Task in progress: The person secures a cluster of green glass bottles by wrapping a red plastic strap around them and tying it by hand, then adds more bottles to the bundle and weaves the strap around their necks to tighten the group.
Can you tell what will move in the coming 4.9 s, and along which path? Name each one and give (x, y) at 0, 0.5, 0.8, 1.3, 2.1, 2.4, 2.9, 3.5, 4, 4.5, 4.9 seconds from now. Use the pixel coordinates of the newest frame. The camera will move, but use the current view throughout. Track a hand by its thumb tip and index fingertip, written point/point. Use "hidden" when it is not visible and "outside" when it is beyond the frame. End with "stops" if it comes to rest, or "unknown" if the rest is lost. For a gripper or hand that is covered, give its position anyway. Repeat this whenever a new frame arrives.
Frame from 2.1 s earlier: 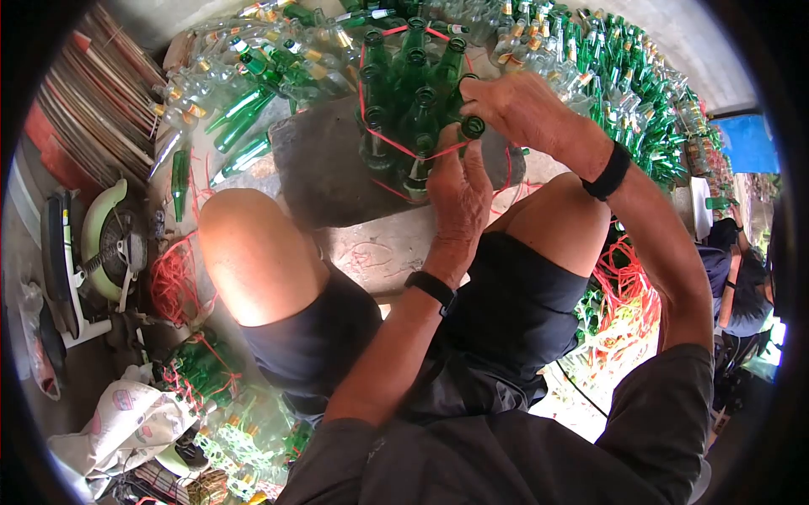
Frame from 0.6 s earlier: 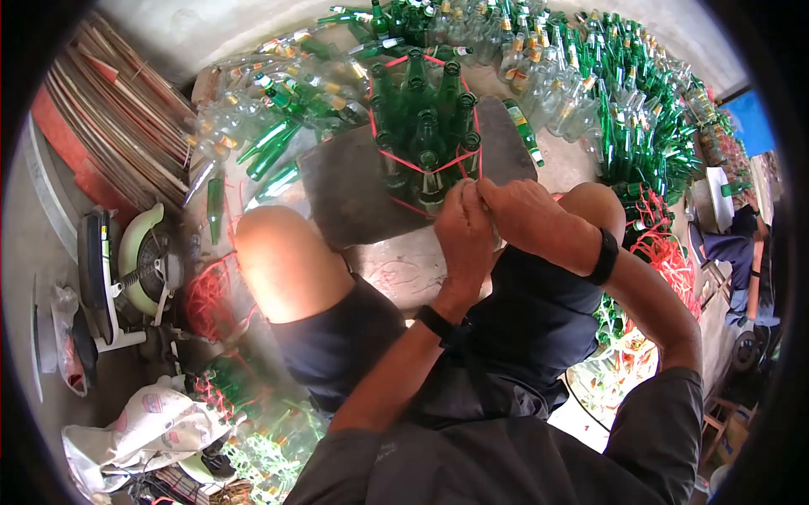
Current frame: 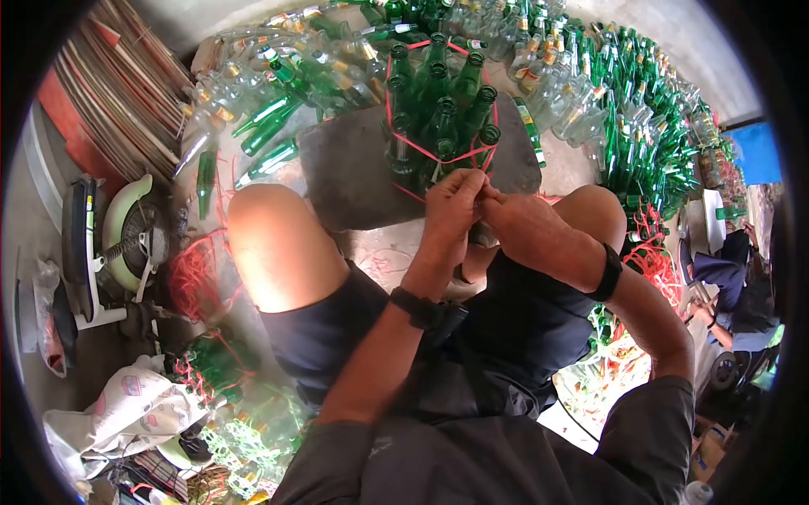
left hand: (481, 173)/(489, 180) (471, 177)/(473, 186) (458, 173)/(454, 182) (454, 167)/(447, 183) (461, 169)/(474, 185) (463, 163)/(482, 174) (468, 163)/(485, 176) (466, 154)/(487, 167) (465, 156)/(488, 171) (467, 160)/(487, 175) (468, 185)/(481, 192)
right hand: (500, 234)/(494, 214) (525, 227)/(508, 218) (484, 144)/(475, 143) (481, 148)/(485, 152) (460, 124)/(455, 120) (467, 106)/(463, 102) (472, 115)/(466, 108) (482, 109)/(462, 90) (473, 116)/(438, 96) (450, 119)/(432, 103) (451, 115)/(434, 97)

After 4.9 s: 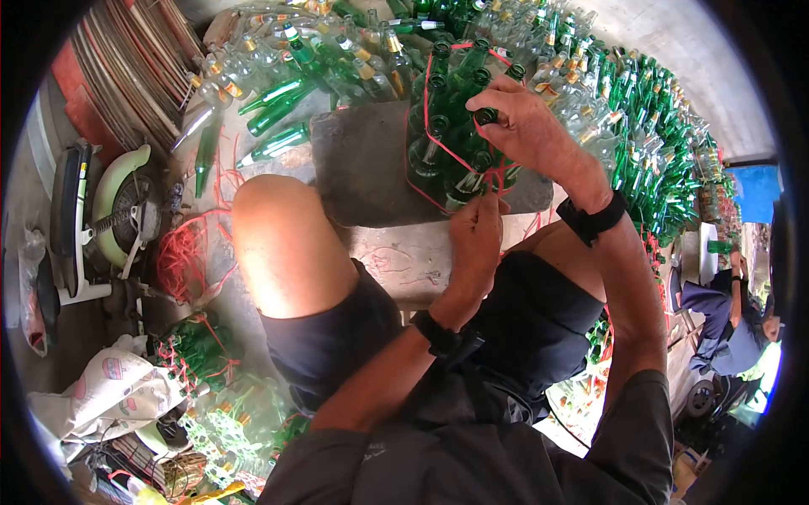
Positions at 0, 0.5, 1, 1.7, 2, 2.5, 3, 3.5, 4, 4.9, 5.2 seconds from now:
red plastic strap: (488, 174) (489, 177) (487, 175) (485, 178) (498, 173) (504, 136) (477, 129) (462, 132) (459, 137) (456, 148) (458, 147)
left hand: (494, 198)/(505, 207) (487, 200)/(500, 205) (487, 196)/(496, 209) (483, 202)/(487, 211) (493, 191)/(488, 203) (482, 125)/(470, 135) (459, 132)/(449, 140) (452, 146)/(447, 147) (455, 160)/(453, 159) (455, 172)/(455, 167) (458, 164)/(459, 163)
right hand: (488, 126)/(475, 104) (514, 163)/(479, 101) (510, 166)/(488, 111) (518, 158)/(497, 114) (512, 156)/(492, 110) (512, 158)/(492, 114) (507, 156)/(494, 118) (507, 154)/(491, 113) (508, 154)/(492, 111) (511, 151)/(488, 106) (509, 158)/(488, 110)

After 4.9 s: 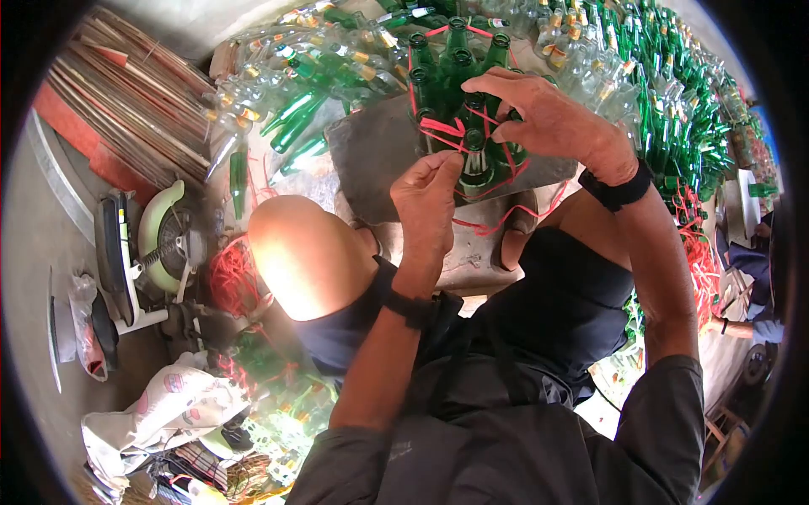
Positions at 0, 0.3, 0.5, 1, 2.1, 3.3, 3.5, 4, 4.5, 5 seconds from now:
red plastic strap: (450, 134) (451, 132) (450, 131) (455, 139) (457, 129) stops
left hand: (453, 157)/(454, 153) (454, 149)/(457, 147) (455, 151)/(458, 149) (453, 144)/(455, 142) (448, 139)/(452, 156) (457, 140)/(470, 141) (457, 139)/(469, 144) (456, 138)/(470, 141) (456, 140)/(469, 148) (453, 142)/(462, 146)
right hand: (506, 125)/(469, 85) (503, 132)/(469, 89) (492, 121)/(462, 97) (500, 121)/(460, 132) (487, 115)/(478, 117) (498, 84)/(499, 78) (498, 79)/(500, 78) (493, 75)/(489, 73) (485, 72)/(484, 78) (489, 80)/(479, 82)

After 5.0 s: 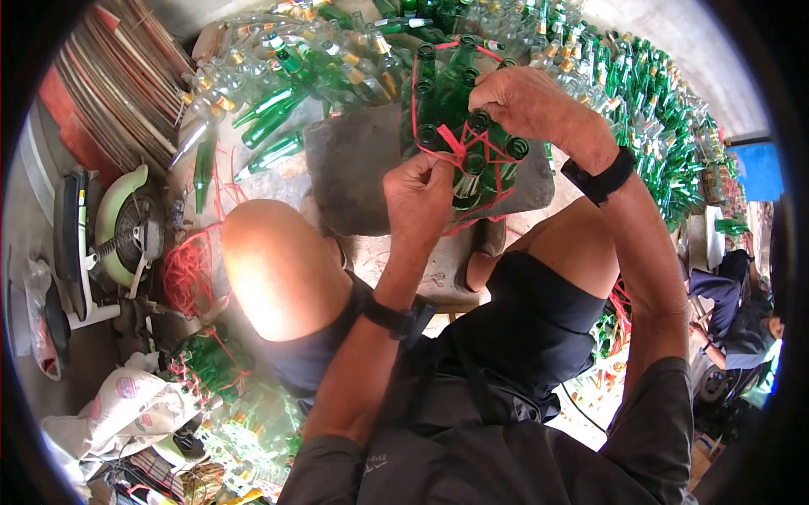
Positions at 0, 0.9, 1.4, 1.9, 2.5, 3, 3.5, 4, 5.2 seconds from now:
red plastic strap: (459, 149) (451, 143) (450, 141) (452, 136) (447, 135) (449, 141) (451, 142) (454, 142) (445, 142)
left hand: (448, 163)/(457, 168) (427, 159)/(426, 161) (421, 154)/(420, 156) (428, 126)/(429, 126) (420, 117)/(421, 120) (410, 122)/(409, 119) (405, 134)/(408, 131) (406, 137)/(407, 134) (418, 123)/(420, 126)
right hand: (492, 105)/(482, 105) (461, 157)/(469, 128) (462, 155)/(463, 119) (458, 152)/(467, 133) (464, 159)/(467, 121) (467, 152)/(476, 129) (477, 173)/(494, 112) (510, 112)/(490, 102) (442, 128)/(423, 123)

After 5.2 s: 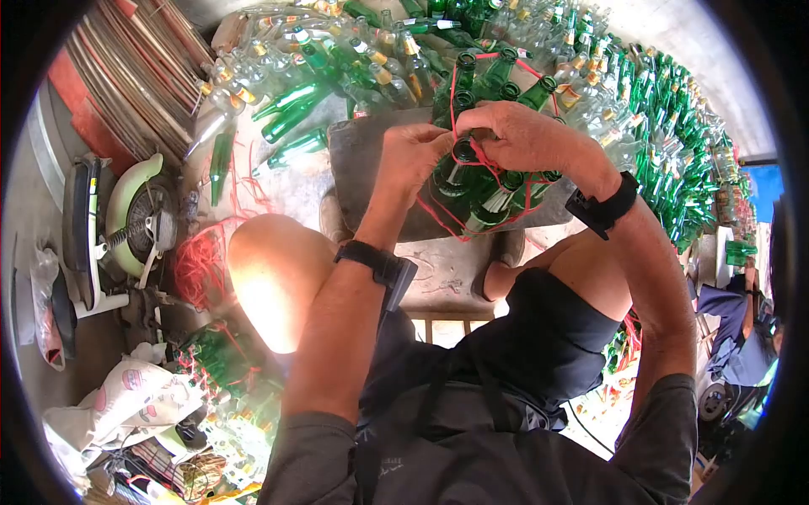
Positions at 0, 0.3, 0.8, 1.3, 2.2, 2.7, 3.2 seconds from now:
left hand: (454, 134)/(454, 137) (462, 131)/(460, 136) (465, 130)/(466, 132) (465, 131)/(467, 136) (455, 141)/(456, 140) (447, 136)/(451, 130) (448, 126)/(445, 122)
right hand: (480, 142)/(461, 136) (489, 141)/(487, 138) (506, 136)/(516, 133) (534, 140)/(556, 146) (543, 141)/(549, 149) (525, 155)/(542, 152) (507, 190)/(533, 173)

